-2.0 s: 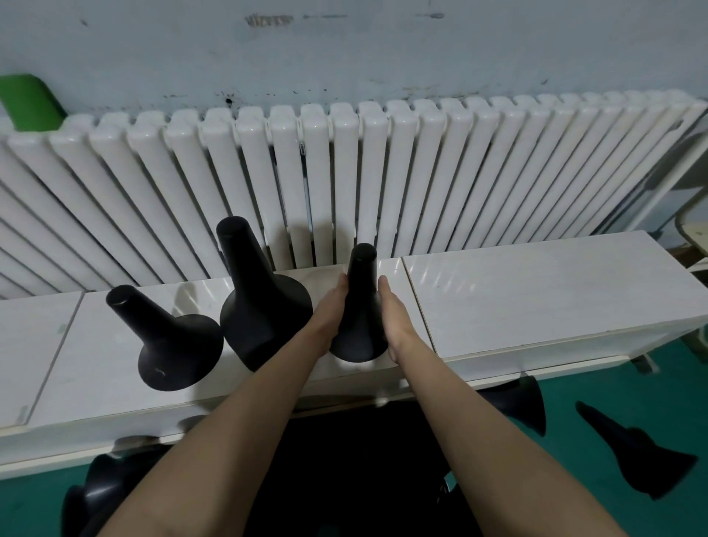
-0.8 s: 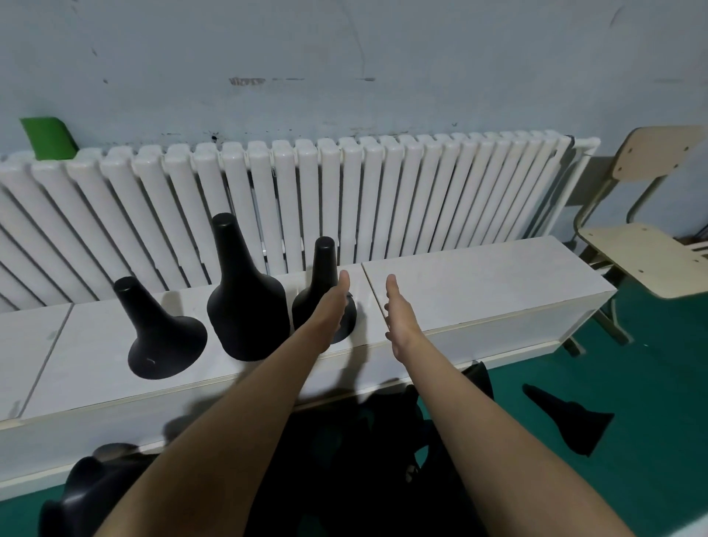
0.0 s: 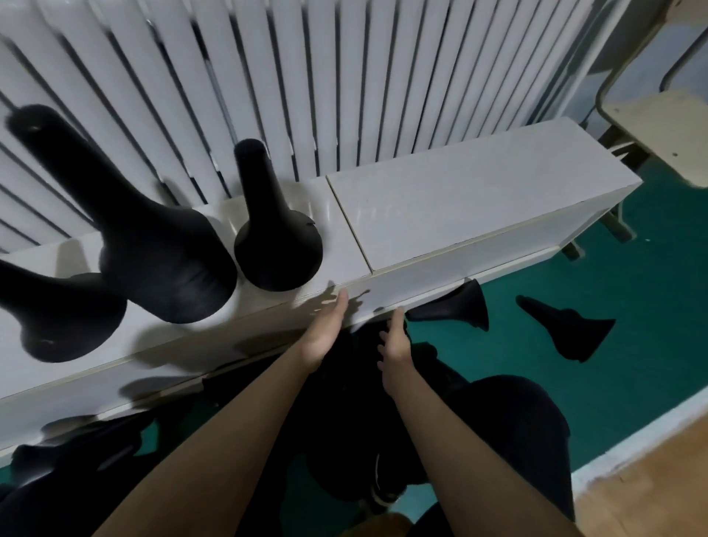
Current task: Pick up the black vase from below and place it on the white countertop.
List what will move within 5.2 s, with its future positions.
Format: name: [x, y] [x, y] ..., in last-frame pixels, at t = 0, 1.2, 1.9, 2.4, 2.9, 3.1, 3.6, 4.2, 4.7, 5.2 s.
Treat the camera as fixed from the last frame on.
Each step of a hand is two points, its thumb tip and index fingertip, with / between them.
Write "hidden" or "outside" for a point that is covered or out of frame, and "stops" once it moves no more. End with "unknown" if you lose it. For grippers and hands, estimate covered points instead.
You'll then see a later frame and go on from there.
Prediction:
black cone-shaped vase: hidden [392, 355] [394, 354] [383, 337] [354, 302] [345, 286] [315, 194] [242, 136] [253, 166] [273, 229]
left hand: [343, 286]/[346, 292] [385, 310]/[400, 321] [388, 328]/[400, 317] [377, 307]/[391, 290] [339, 266]/[349, 245] [326, 239]/[334, 211] [273, 102]/[284, 80] [167, 19]/outside [199, 82]/[218, 77] [234, 150]/[250, 161]
right hand: [400, 307]/[390, 323] [415, 318]/[400, 328] [415, 324]/[403, 325] [401, 305]/[396, 295] [366, 241]/[367, 247] [354, 218]/[356, 224] [305, 61]/[300, 73] outside [225, 44]/[220, 69] [253, 130]/[251, 152]

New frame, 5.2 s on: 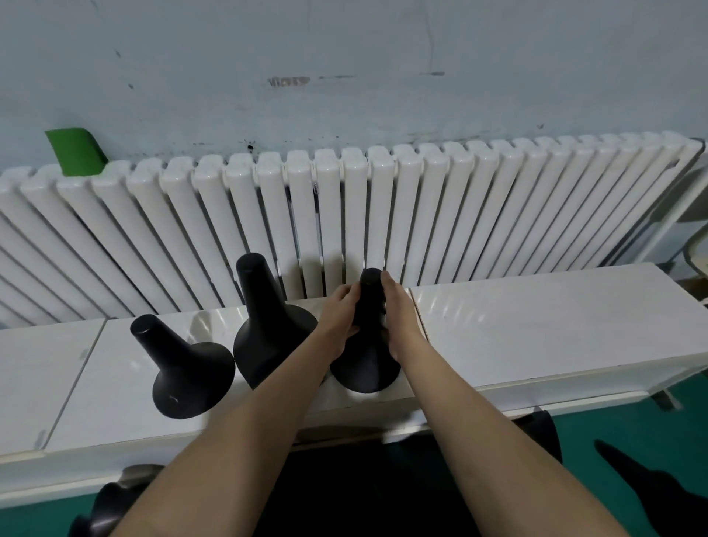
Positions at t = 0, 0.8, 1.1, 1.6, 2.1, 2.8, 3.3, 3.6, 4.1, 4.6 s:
left hand: [361, 283]/[368, 289] [363, 285]/[370, 295] [370, 285]/[375, 295] [394, 305]/[398, 331] [410, 336]/[415, 354] [405, 416]/[406, 426] [392, 458]/[384, 467] [396, 475]/[386, 482] [394, 495]/[390, 494] [377, 474]/[374, 471]
right hand: [379, 272]/[369, 282] [388, 288]/[374, 306] [409, 300]/[398, 309] [449, 322]/[433, 328] [467, 358]/[450, 364] [455, 431]/[449, 445] [434, 478]/[422, 493] [431, 492]/[418, 507] [427, 498]/[414, 515] [425, 491]/[414, 509]

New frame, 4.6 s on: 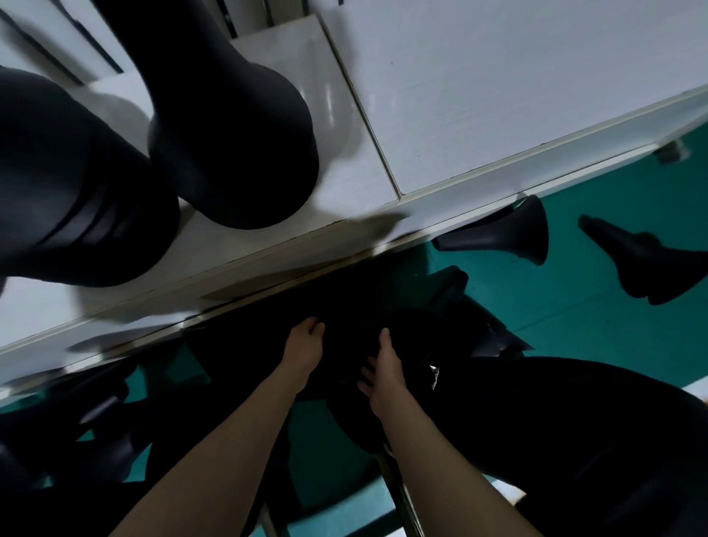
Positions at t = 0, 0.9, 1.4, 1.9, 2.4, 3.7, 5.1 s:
black cone-shaped vase: [345, 357] [339, 296] [345, 260] [170, 131] hidden [163, 48] [198, 88]
left hand: [320, 322]/[320, 317] [257, 311]/[272, 313] [263, 307]/[207, 233] unknown
right hand: [383, 328]/[374, 344] [349, 290]/[368, 292] [335, 263]/[361, 244] unknown

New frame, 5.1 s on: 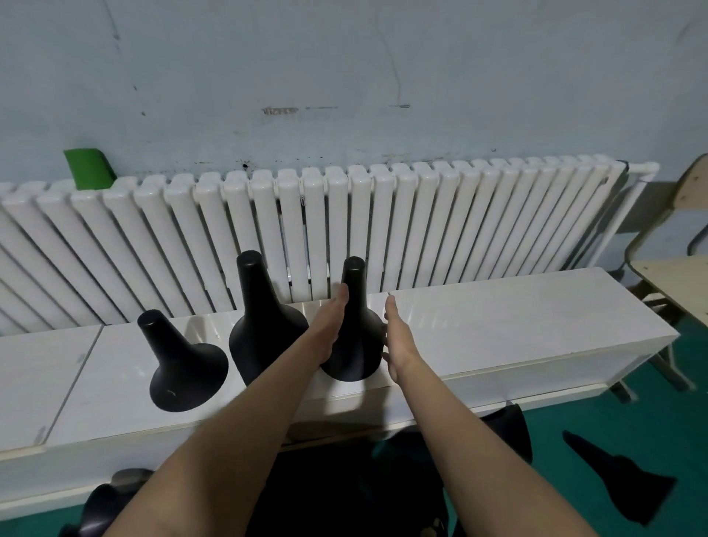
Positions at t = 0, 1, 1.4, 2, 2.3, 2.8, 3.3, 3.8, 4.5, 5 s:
black cone-shaped vase: hidden hidden hidden hidden [431, 457] [431, 457] [426, 459] [434, 445] [451, 414] [458, 360]
left hand: [347, 283]/[352, 302] [381, 331]/[387, 350] [391, 361]/[385, 371] [413, 402]/[412, 406] [418, 417]/[404, 428] [417, 438]/[409, 442] [409, 449]/[407, 450] [411, 443]/[416, 439] [411, 409]/[416, 394] [408, 362]/[408, 340]
right hand: [392, 302]/[373, 316] [443, 344]/[431, 357] [451, 381]/[440, 395] [468, 427]/[456, 447] [462, 448]/[442, 471] [454, 474]/[432, 486] [441, 468]/[422, 486] [437, 452]/[419, 467] [452, 410]/[461, 424] [447, 349]/[458, 353]

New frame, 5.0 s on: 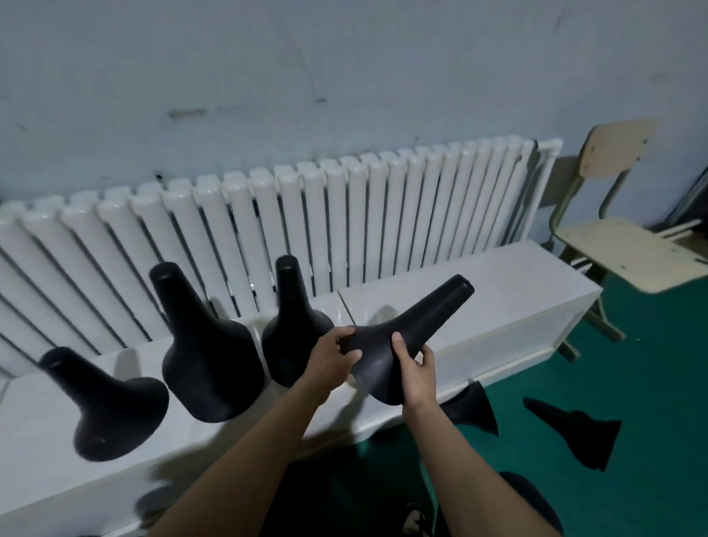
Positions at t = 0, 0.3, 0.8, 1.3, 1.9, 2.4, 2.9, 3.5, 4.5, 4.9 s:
black cone-shaped vase: [398, 341] [376, 287] [325, 249] [297, 245] [299, 318] [301, 330] [297, 325] stops
left hand: [354, 353]/[352, 331] [337, 312]/[334, 288] [298, 274]/[287, 243] [273, 249]/[268, 229] [276, 283]/[286, 279] [279, 283]/[296, 299] [281, 279]/[294, 299] [315, 266]/[314, 289] [382, 320]/[380, 338] [433, 361]/[423, 379]
right hand: [389, 332]/[403, 336] [360, 287]/[382, 285] [332, 241]/[333, 238] [306, 230]/[303, 226] [307, 271]/[294, 282] [305, 284]/[292, 296] [317, 282]/[303, 302] [379, 275]/[378, 290] [454, 341]/[453, 353] [499, 383]/[495, 402]

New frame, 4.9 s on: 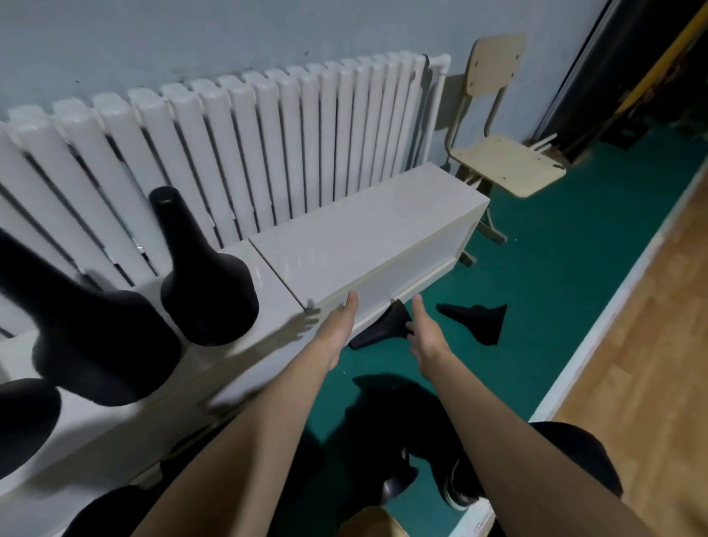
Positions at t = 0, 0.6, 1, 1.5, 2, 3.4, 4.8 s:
black cone-shaped vase: hidden [383, 439] [383, 439] [383, 439] [381, 435] [334, 310] [179, 117]
left hand: [354, 287]/[348, 307] [366, 364]/[363, 382] [365, 414]/[355, 433] [369, 440]/[364, 467] [376, 449]/[365, 459] [329, 314]/[321, 302] [179, 140]/[157, 108]
right hand: [414, 294]/[413, 312] [417, 373]/[410, 392] [411, 410]/[406, 432] [406, 432]/[401, 451] [390, 438]/[392, 462] [341, 298]/[339, 300] [194, 92]/[195, 89]

